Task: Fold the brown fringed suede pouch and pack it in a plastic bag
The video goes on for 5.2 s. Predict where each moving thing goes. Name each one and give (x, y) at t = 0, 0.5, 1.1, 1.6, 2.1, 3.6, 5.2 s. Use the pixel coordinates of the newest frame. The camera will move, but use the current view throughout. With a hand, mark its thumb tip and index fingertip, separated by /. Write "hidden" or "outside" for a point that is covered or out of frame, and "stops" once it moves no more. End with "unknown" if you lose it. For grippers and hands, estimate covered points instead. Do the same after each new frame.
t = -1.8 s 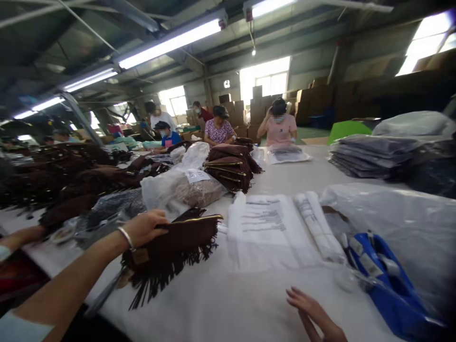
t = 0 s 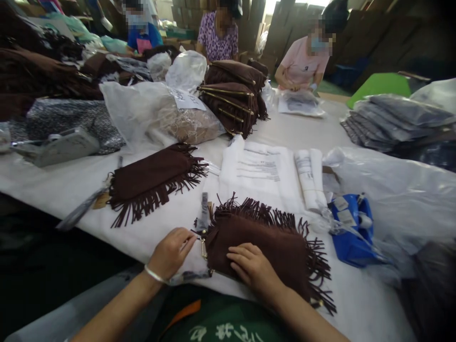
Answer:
brown fringed suede pouch: (258, 251) (258, 250) (263, 257) (274, 275) (279, 283) (261, 241) (260, 228)
small translucent white wrapper: (204, 209) (193, 208) (200, 266) (234, 238) (231, 243) hidden hidden
left hand: (195, 237)/(196, 239) (196, 211)/(190, 218) (182, 281)/(180, 269) (211, 296)/(206, 284) (231, 298)/(228, 293) (192, 207)/(188, 211) (205, 219)/(208, 223)
right hand: (235, 265)/(228, 256) (214, 242)/(209, 242) (198, 255)/(193, 250) (213, 254)/(217, 261) (206, 258)/(203, 254) (233, 239)/(221, 234) (246, 233)/(240, 222)

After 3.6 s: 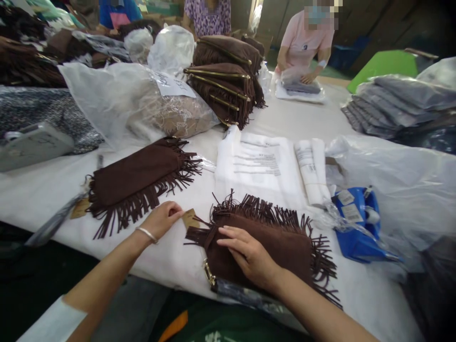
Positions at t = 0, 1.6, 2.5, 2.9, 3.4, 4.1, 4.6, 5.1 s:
brown fringed suede pouch: (265, 253) (258, 233) (280, 251) (275, 251) (279, 248) (278, 252) (286, 255) (289, 255)
left hand: (184, 213)/(181, 217) (200, 227)/(203, 231) (270, 317)/(269, 314) (225, 228)/(222, 219) (245, 217)/(245, 206) (287, 292)/(313, 275) (297, 294)/(333, 304) (303, 315)/(336, 327)
right hand: (233, 250)/(219, 245) (247, 239)/(240, 228) (234, 256)/(223, 246) (237, 265)/(227, 257) (238, 266)/(229, 259) outside/(326, 323) (351, 304)/(321, 288) (367, 273)/(335, 243)

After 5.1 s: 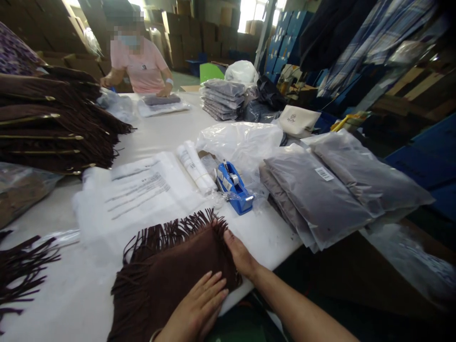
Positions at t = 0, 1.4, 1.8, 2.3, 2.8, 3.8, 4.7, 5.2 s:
brown fringed suede pouch: (175, 276) (140, 263) (144, 283) (140, 317) (150, 317) (157, 280) (145, 259) (145, 259)
left hand: (215, 308)/(232, 293) (133, 230)/(153, 232) (144, 328)/(160, 286) outside outside (148, 230)/(152, 236) (136, 209)/(128, 223) (123, 194)/(127, 197)
right hand: (224, 237)/(211, 226) (170, 217)/(167, 236) (176, 301)/(160, 281) (152, 310)/(138, 290) (157, 319)/(143, 299) (157, 311)/(144, 287) (149, 203)/(149, 208) (158, 202)/(160, 216)

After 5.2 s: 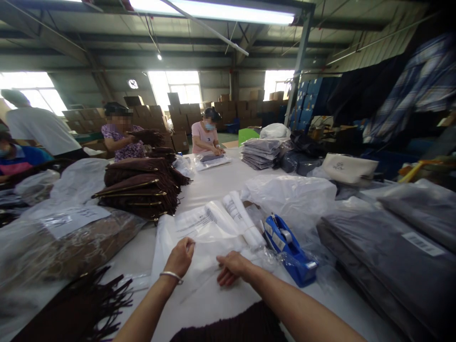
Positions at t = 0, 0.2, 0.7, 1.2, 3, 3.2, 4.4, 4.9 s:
brown fringed suede pouch: (228, 329) (228, 329) (228, 329) (228, 329) outside outside outside (201, 341)
clear plastic bag with printed text: (203, 249) (203, 246) (198, 250) (215, 254) outside outside outside (197, 323)
left hand: (192, 243)/(194, 247) (199, 249)/(201, 249) (153, 271)/(158, 253) (184, 291)/(188, 290) unknown
right hand: (216, 255)/(218, 272) (204, 259)/(204, 249) (240, 232)/(232, 227) (261, 274)/(253, 278) outside/(291, 311) (303, 324)/(283, 296) outside (281, 261)/(282, 261)

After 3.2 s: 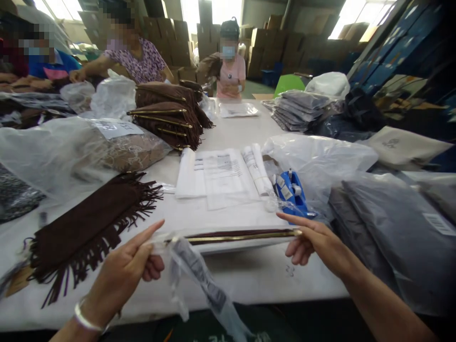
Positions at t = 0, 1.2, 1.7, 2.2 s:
brown fringed suede pouch: (229, 239) (222, 231) (219, 214) (213, 226)
clear plastic bag with printed text: (228, 245) (222, 230) (220, 202) (214, 244)
left hand: (158, 246)/(160, 229) (166, 225)/(170, 214) (153, 172)/(160, 177) (153, 311)/(167, 294)
right hand: (293, 231)/(280, 217) (262, 268)/(247, 248) (296, 185)/(296, 186) (275, 277)/(270, 277)

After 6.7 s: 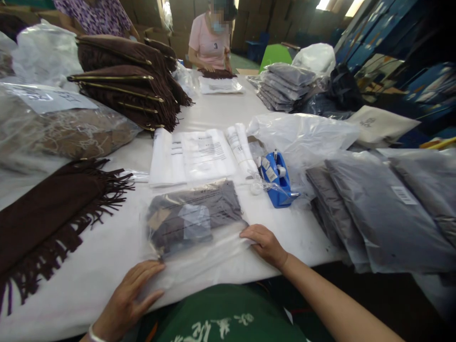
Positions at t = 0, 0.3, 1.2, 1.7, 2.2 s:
left hand: (158, 293)/(161, 270) (143, 284)/(152, 270) unknown
right hand: (253, 241)/(241, 238) (249, 245)/(241, 243) (293, 201)/(286, 205) (305, 198)/(298, 199) (303, 193)/(311, 183)

